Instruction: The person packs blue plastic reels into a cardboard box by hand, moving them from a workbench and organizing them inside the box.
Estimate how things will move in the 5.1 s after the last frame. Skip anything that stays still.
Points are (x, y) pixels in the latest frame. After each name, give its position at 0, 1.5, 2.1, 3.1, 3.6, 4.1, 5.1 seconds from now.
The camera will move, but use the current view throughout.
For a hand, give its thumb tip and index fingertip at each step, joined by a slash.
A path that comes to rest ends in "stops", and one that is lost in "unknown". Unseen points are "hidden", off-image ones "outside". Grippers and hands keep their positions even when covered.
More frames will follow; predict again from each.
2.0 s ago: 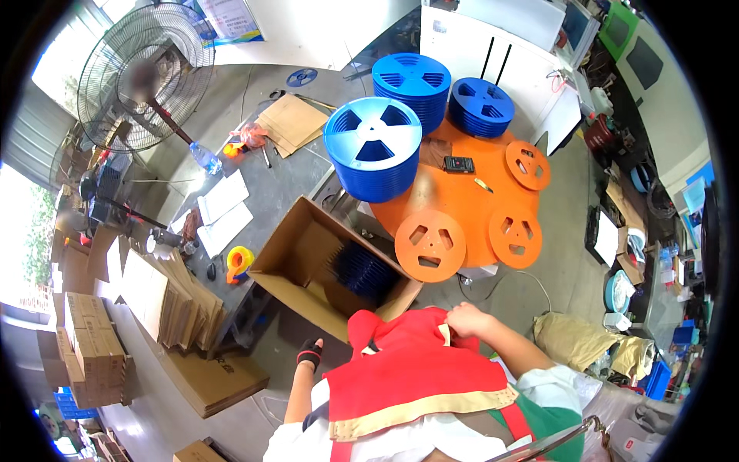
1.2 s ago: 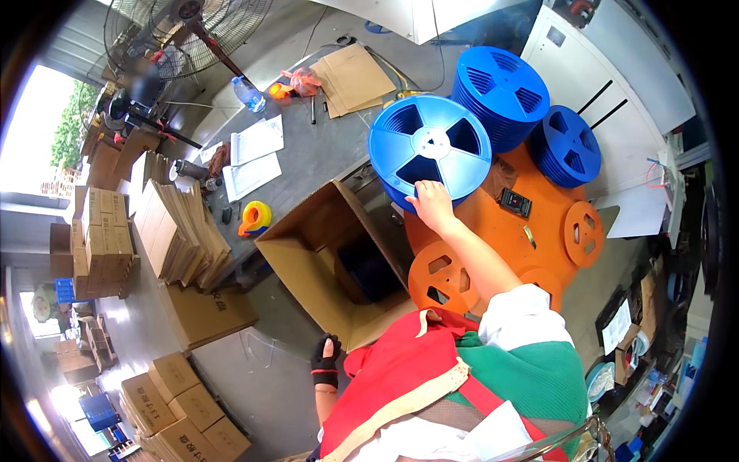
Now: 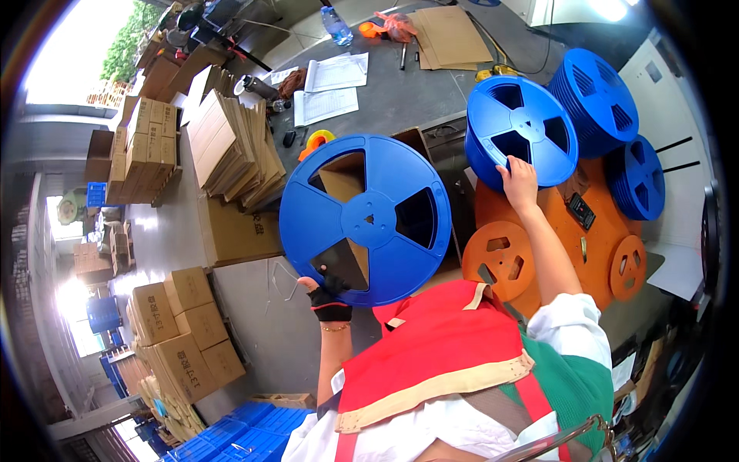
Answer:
blue plastic reel: (368, 219) (372, 281) hidden (364, 275) (369, 274) (375, 274) (378, 274)
blue plastic reel: (524, 125) (376, 274) hidden hidden hidden hidden hidden
blue plastic reel: hidden (522, 130) (410, 218) (361, 263) hidden hidden hidden
blue plastic reel: hidden hidden (528, 130) (475, 156) (415, 211) (384, 262) hidden
blue plastic reel: hidden hidden hidden hidden (527, 131) (523, 131) (416, 239)
left hand: (297, 277)/(324, 265) (312, 284)/(329, 278) (324, 273)/(356, 257) (324, 269)/(334, 258) (327, 260)/(341, 244) (311, 285)/(323, 271) (335, 273)/(344, 263)
right hand: (502, 167)/(511, 158) (489, 172)/(499, 163) (491, 221)/(475, 228) (552, 193)/(534, 189) (477, 210)/(467, 214) (486, 175)/(496, 165) (479, 196)/(479, 196)

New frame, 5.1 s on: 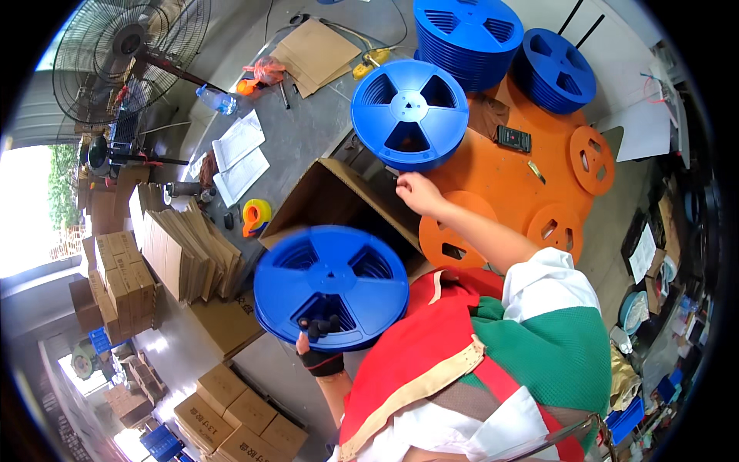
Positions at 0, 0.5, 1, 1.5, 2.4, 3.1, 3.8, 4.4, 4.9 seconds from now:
blue plastic reel: (328, 319) (327, 318) (326, 318) (324, 318) hidden (321, 307) (340, 284) (352, 265) (355, 265)
blue plastic reel: (331, 278) (330, 302) hidden hidden hidden hidden hidden hidden hidden
blue plastic reel: (410, 106) (393, 116) (342, 209) (323, 293) hidden hidden hidden hidden hidden
blue plastic reel: hidden hidden (408, 110) (408, 110) (341, 262) (327, 275) (343, 258) hidden hidden
left hand: (297, 331)/(302, 318) (301, 349)/(298, 330) (291, 329)/(306, 304) (314, 350)/(309, 338) (306, 347)/(312, 322) (354, 315)/(353, 302) (343, 283)/(348, 277) (366, 266)/(363, 275) (377, 270)/(367, 273)
right hand: (398, 191)/(400, 189) (389, 165)/(395, 154) (425, 200)/(418, 205) (391, 171)/(399, 155) (414, 227)/(402, 242) (367, 336)/(364, 319) (357, 272)/(359, 271) (373, 269)/(381, 260) (400, 189)/(396, 176)

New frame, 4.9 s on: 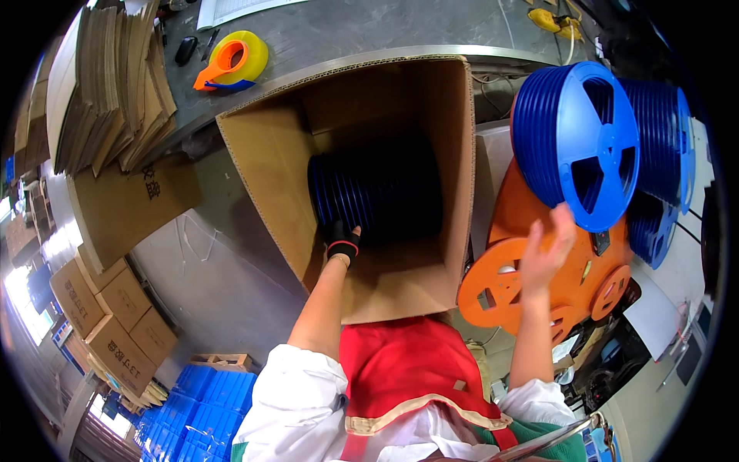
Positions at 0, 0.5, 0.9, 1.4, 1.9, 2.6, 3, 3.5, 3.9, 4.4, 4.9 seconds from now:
blue plastic reel: (602, 143) (605, 155) (522, 245) (428, 333) (407, 327) (427, 329) (369, 393) (493, 358) (354, 370) (305, 313) (285, 325)
blue plastic reel: hidden (565, 128) (565, 128) (577, 129) (580, 170) (423, 294) (371, 371) (371, 371) (370, 372) (328, 323) (318, 238)
blue plastic reel: hidden hidden hidden hidden hidden (556, 121) (552, 128) (424, 191) (361, 279) (368, 268) (335, 222)
left hand: (355, 228)/(338, 221) (387, 285)/(381, 275) (291, 340)/(390, 287) (231, 415)/(282, 366) (250, 373)/(316, 346) (358, 350)/(357, 322) (269, 368)/(306, 349) (359, 417)/(395, 351) (391, 384)/(388, 356) (331, 350)/(338, 342) (319, 377)/(322, 362)
right hand: (531, 221)/(548, 206) (617, 252)/(621, 237) (602, 275)/(585, 281) (539, 191)/(557, 176) (638, 275)/(631, 275) (545, 187)/(545, 178) (550, 208)/(564, 193) (548, 272)/(535, 277) (406, 403)/(403, 364) (369, 341)/(361, 320) (312, 253)/(314, 249)

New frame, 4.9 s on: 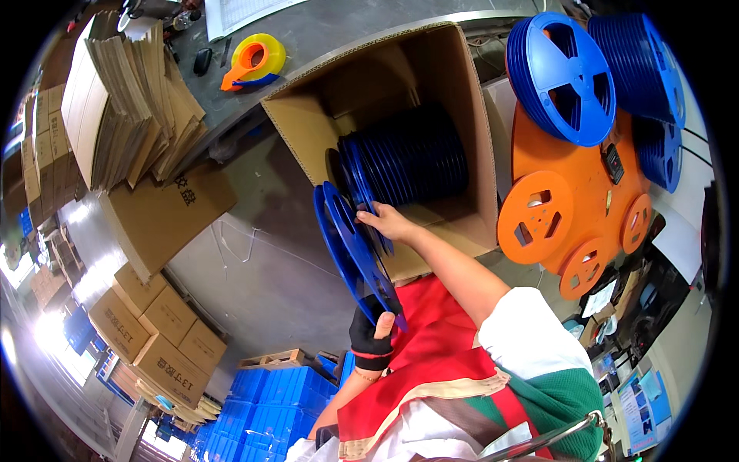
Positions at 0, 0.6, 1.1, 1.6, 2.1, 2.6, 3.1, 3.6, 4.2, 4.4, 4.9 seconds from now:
blue plastic reel: (357, 254) (358, 260) (361, 268) (363, 254) (431, 217) (453, 202) (464, 198) (385, 158) (355, 150) (360, 146) (353, 139)
blue plastic reel: (365, 194) (359, 171) hidden hidden hidden hidden hidden hidden hidden hidden hidden
blue plastic reel: (372, 191) (392, 193) (352, 179) stops
left hand: (389, 311)/(388, 300) (384, 319)/(381, 305) (386, 328)/(383, 313) (383, 314)/(380, 294) (404, 278)/(399, 266) (336, 217)/(325, 222) (336, 218)/(330, 222) (344, 215)/(338, 217) (395, 304)/(400, 304) (402, 305)/(406, 304) (419, 304)/(419, 302)
right hand: (360, 213)/(360, 211) (408, 233)/(403, 233) (355, 211)/(356, 214) (389, 255)/(384, 254) (433, 269)/(433, 262) (465, 264)/(467, 263) (477, 263)/(477, 260) (409, 219)/(404, 214) (361, 184)/(358, 185) (366, 187)/(361, 185) (355, 184)/(358, 172)

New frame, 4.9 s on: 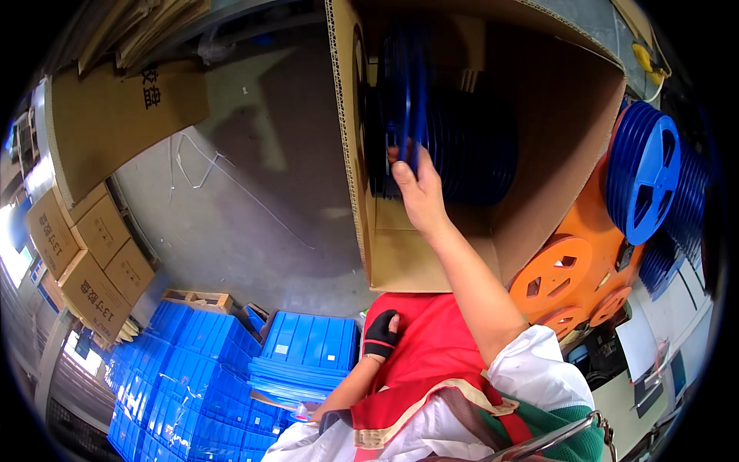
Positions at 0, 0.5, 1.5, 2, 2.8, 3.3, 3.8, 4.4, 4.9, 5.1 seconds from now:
blue plastic reel: (405, 98) (377, 68) stops
left hand: (397, 317)/(395, 313) (399, 242)/(401, 219) (360, 183)/(363, 163) (379, 179)/(382, 167) (394, 179)/(404, 161) (405, 187)/(417, 164) (416, 185)/(428, 166) (428, 182)/(434, 164) (438, 185)/(449, 164) (445, 188)/(451, 170)
right hand: (401, 165)/(405, 146) (570, 243)/(586, 237) (558, 250)/(575, 244) stops

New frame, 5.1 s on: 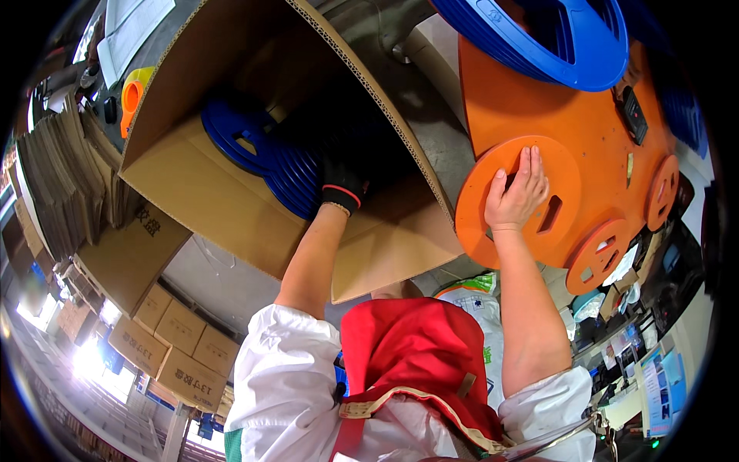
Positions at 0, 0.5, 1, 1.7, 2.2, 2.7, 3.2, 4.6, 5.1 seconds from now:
blue plastic reel: (550, 23) (550, 23) (550, 23) (550, 23) (550, 23) (550, 23) (550, 23) (217, 275) (201, 387)
left hand: (367, 178)/(363, 158) (371, 168)/(370, 148) (383, 159)/(377, 136) (395, 144)/(391, 128) (401, 131)/(396, 119) (389, 232)/(390, 220) unknown

